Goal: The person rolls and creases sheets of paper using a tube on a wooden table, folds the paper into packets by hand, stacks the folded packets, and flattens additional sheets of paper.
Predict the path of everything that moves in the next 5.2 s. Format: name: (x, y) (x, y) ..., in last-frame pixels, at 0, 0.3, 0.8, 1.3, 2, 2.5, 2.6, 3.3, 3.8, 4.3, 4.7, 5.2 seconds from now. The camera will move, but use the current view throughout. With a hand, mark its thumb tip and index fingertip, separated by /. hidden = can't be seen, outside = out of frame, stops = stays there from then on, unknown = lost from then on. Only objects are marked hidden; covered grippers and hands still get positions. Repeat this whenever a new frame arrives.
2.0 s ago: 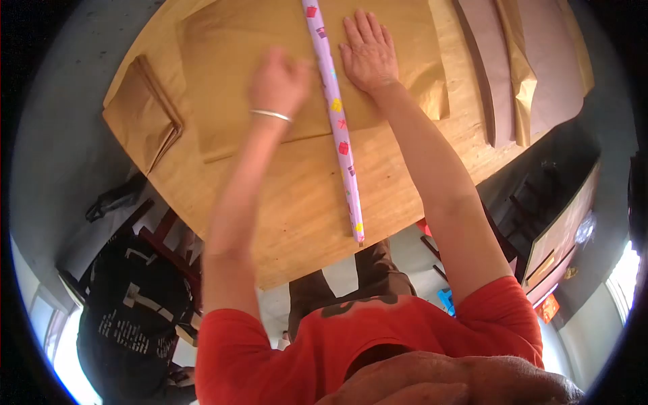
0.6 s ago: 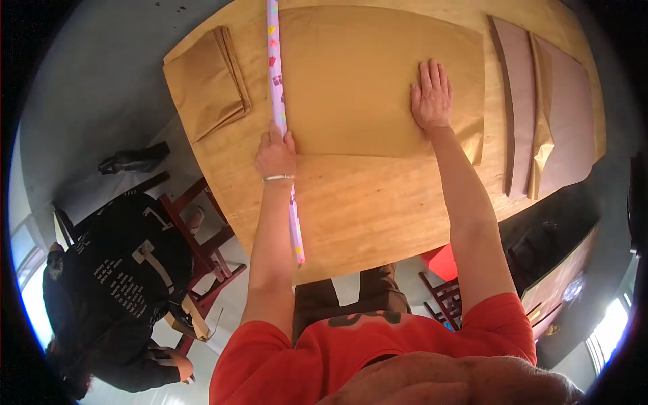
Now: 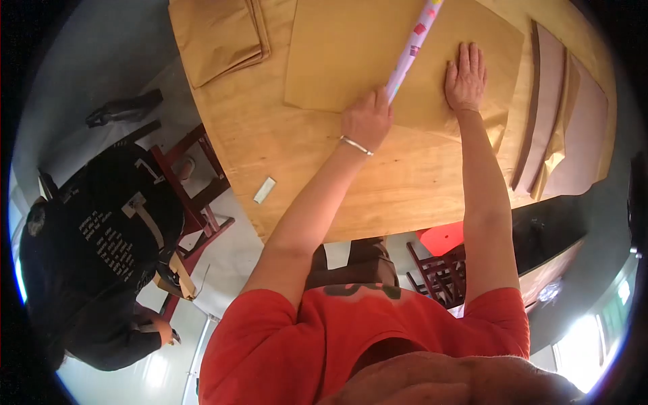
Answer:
lilac patterned tube: (393, 86) (344, 77) (280, 79) (273, 72) (427, 76) (424, 75) (423, 76) (427, 77) (436, 84) (509, 128) (525, 135) (433, 70)
left hand: (386, 104)/(382, 87) (347, 96)/(336, 80) (289, 92)/(271, 80) (281, 85)/(265, 74) (428, 88)/(418, 72) (428, 91)/(414, 74) (427, 91)/(413, 74) (430, 96)/(418, 80) (428, 109)/(424, 88) (422, 100)/(417, 85) (418, 98)/(413, 83) (411, 95)/(412, 80)
right hand: (451, 61)/(463, 43) (451, 60)/(463, 42) (453, 59)/(464, 40) (454, 60)/(466, 42) (457, 63)/(470, 46) (455, 65)/(470, 46) (457, 66)/(470, 47) (428, 80)/(435, 80) (434, 84)/(444, 82) (506, 120)/(515, 118) (523, 122)/(534, 120) (429, 66)/(441, 64)

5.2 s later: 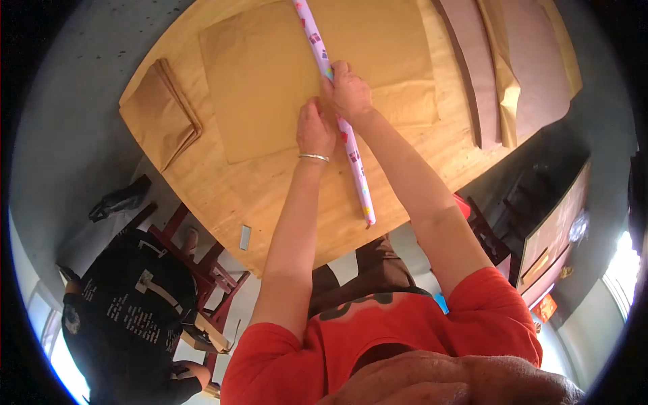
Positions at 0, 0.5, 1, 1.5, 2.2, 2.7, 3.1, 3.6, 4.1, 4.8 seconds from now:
lilac patterned tube: (329, 79) (319, 79) (318, 81) (316, 77) (318, 81) (314, 79) (337, 91) (359, 84) (355, 104) (355, 104)
large gold paper sheet: (316, 69) (316, 69) (316, 69) (319, 68) (315, 69) (338, 58) (367, 63) (370, 62) (360, 61) (357, 60)
left hand: (321, 112)/(316, 99) (310, 121)/(305, 105) (239, 174)/(241, 177) (235, 159)/(237, 165) (234, 147)/(233, 144) (308, 140)/(304, 125) (371, 134)/(369, 121) (405, 129)/(402, 117) (450, 118)/(453, 109) (440, 122)/(440, 113)
right hand: (324, 78)/(337, 69) (307, 79)/(323, 70) (302, 81)/(318, 69) (303, 80)/(318, 69) (307, 81)/(322, 69) (312, 79)/(324, 68) (349, 81)/(354, 71) (368, 95)/(373, 88) (445, 138)/(446, 134) (455, 128)/(452, 127)

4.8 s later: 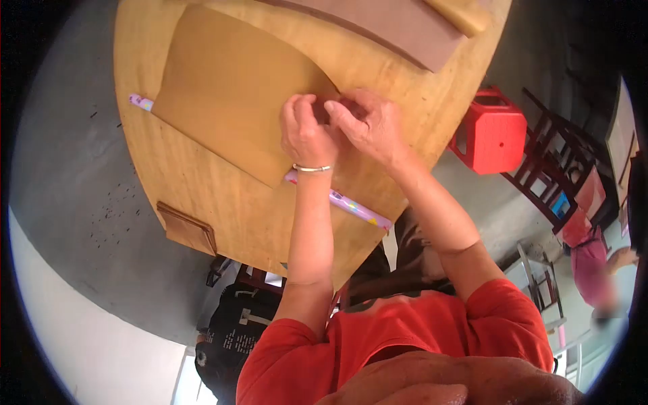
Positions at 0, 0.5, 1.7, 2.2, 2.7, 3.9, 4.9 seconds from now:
large gold paper sheet: (241, 96) (227, 96) (236, 97) (230, 97) (229, 104) (243, 101) (251, 106)
left hand: (326, 105)/(311, 99) (199, 103)/(198, 101) (177, 30)/(186, 8) (157, 35)/(161, 22) (155, 45)/(160, 30) (175, 29)/(168, 21) (191, 32)/(188, 31)
right hand: (335, 105)/(341, 99) (304, 126)/(307, 121) (289, 172)/(283, 165) (301, 155)/(301, 153) (292, 134)/(284, 129) (321, 112)/(327, 106) (325, 109)/(333, 104)

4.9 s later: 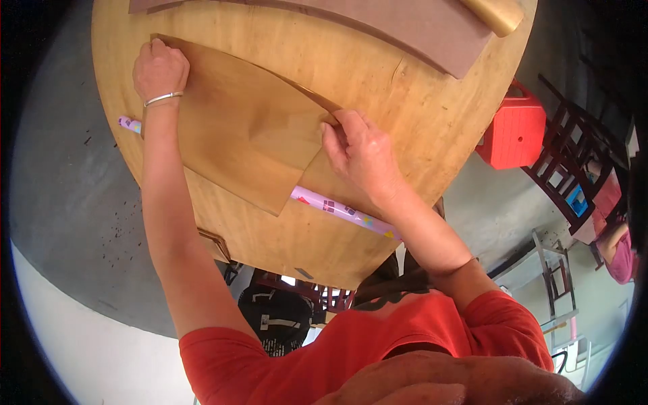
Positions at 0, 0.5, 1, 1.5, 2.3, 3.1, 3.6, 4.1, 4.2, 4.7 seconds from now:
large gold paper sheet: (245, 124) (247, 123) (249, 124) (243, 126) (218, 130) (231, 126) (224, 118) (222, 119) (223, 120) (224, 126)
left hand: (166, 47)/(162, 47) (166, 48)/(163, 52) (167, 48)/(164, 53) (164, 49)/(162, 53) (230, 89)/(194, 80) (247, 79)/(200, 71) stops
right hand: (329, 127)/(338, 120) (342, 123)/(351, 120) (349, 123)/(355, 121) (344, 136)/(332, 116) (336, 133)/(327, 118) (343, 186)/(337, 166) (346, 148)/(343, 122) (339, 223)/(331, 201) (339, 222)/(330, 202) (349, 230)/(340, 216)

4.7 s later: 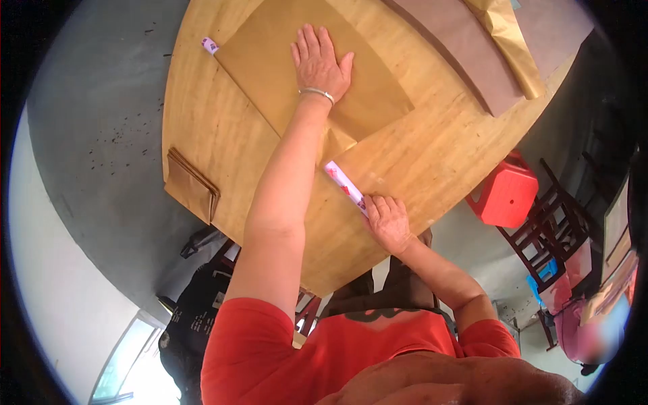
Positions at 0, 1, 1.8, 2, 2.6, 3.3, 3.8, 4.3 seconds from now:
lilac patterned tube: (299, 134) (343, 167) (366, 217) (361, 205) (314, 156) (319, 174) (346, 176) (362, 159)
large gold paper sheet: (312, 76) (318, 88) (315, 84) (315, 79) (320, 81) (318, 88) (316, 87) (317, 82)
right hand: (367, 214)/(368, 196) (415, 269)/(420, 261) (450, 287)/(455, 281) (427, 273)/(434, 265) (367, 234)/(369, 211) (376, 235)/(362, 213) (406, 239)/(390, 220) (438, 187)/(415, 169)

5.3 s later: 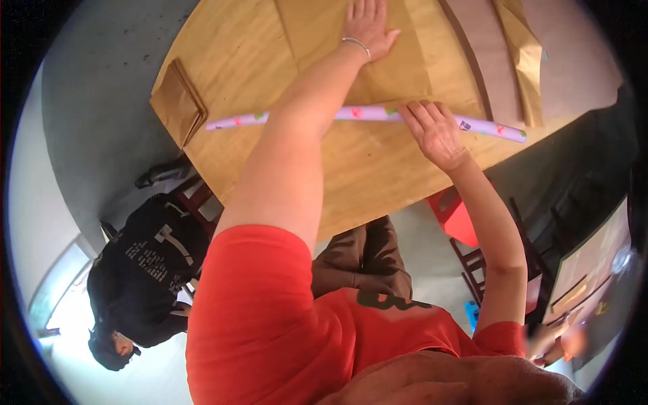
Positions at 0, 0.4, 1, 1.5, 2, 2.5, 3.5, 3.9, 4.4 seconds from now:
lilac patterned tube: (364, 113) (349, 112) (339, 91) (334, 91) (334, 92) (319, 89) (293, 35) (280, 16) (253, 37)
left hand: (392, 29)/outside (397, 30)/(382, 0) (382, 8)/outside (309, 35)/(291, 13) (310, 36)/(291, 15) (346, 132)/(352, 118) (355, 112)/(329, 82) (356, 113)/(330, 83) (338, 116)/(311, 86)
right hand: (413, 123)/(399, 101) (368, 115)/(348, 104) (360, 97)/(342, 82) (359, 93)/(340, 80) (358, 93)/(341, 80) (350, 79)/(337, 71) (324, 28)/(314, 20) (310, 9)/outside (305, 14)/(301, 3)

